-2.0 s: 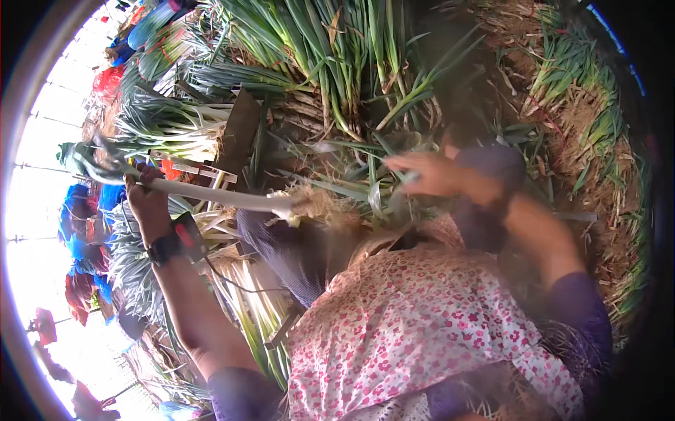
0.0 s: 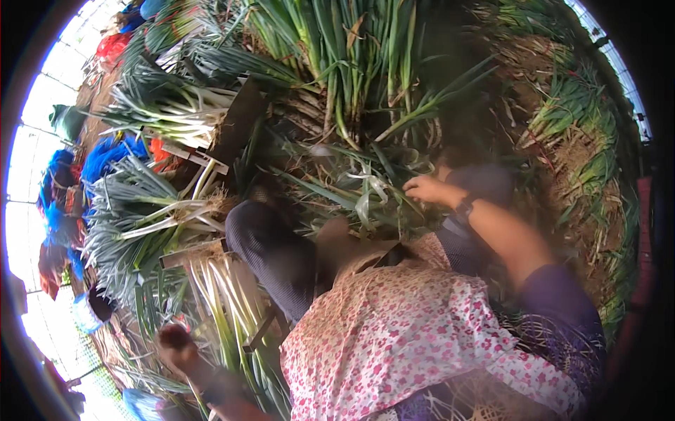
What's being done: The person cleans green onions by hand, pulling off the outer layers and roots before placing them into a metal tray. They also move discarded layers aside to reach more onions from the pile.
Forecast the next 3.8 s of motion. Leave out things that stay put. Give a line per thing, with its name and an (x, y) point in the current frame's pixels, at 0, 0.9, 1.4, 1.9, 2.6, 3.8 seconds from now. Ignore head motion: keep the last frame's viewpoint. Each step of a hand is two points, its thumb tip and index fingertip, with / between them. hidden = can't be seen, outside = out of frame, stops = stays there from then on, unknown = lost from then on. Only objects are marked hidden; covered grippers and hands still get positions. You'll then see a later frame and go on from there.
large green onion with long leaves: hidden (274, 93) (274, 107) (312, 110) (316, 100) (295, 92)
left hand: (168, 335)/(171, 331) (270, 125)/(277, 125) (270, 125)/(276, 123) (304, 133)/(310, 134) (316, 93)/(322, 89) (294, 117)/(299, 100)
right hand: (406, 193)/(404, 189) (295, 115)/(305, 111) (303, 138)/(306, 145) (374, 160)/(380, 158) (366, 158)/(365, 134) (309, 125)/(308, 104)

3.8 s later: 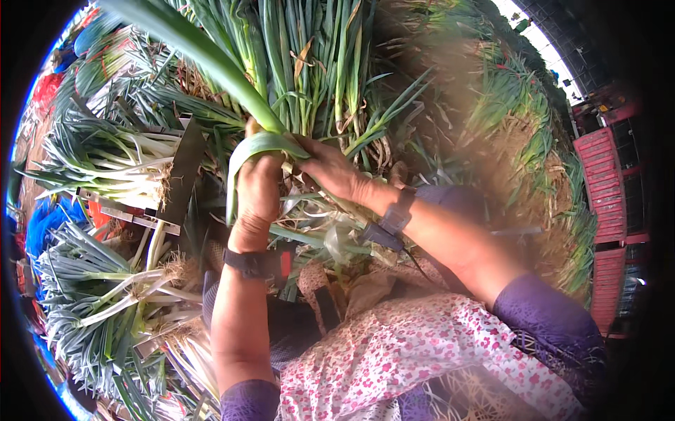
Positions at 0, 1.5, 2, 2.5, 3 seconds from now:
large green onion with long leaves: (274, 128) (254, 158) (216, 160) (229, 152) (246, 156)
outer green onion leaf: hidden (233, 108) (315, 164) hidden hidden
left hand: (276, 158)/(281, 137) (246, 130)/(243, 117) (193, 124)/(193, 122) (170, 136)/(200, 118) (212, 117)/(220, 113)
right hand: (295, 166)/(288, 142) (284, 187)/(286, 176) (361, 248)/(352, 233) (325, 211)/(324, 182) (287, 206)/(291, 186)

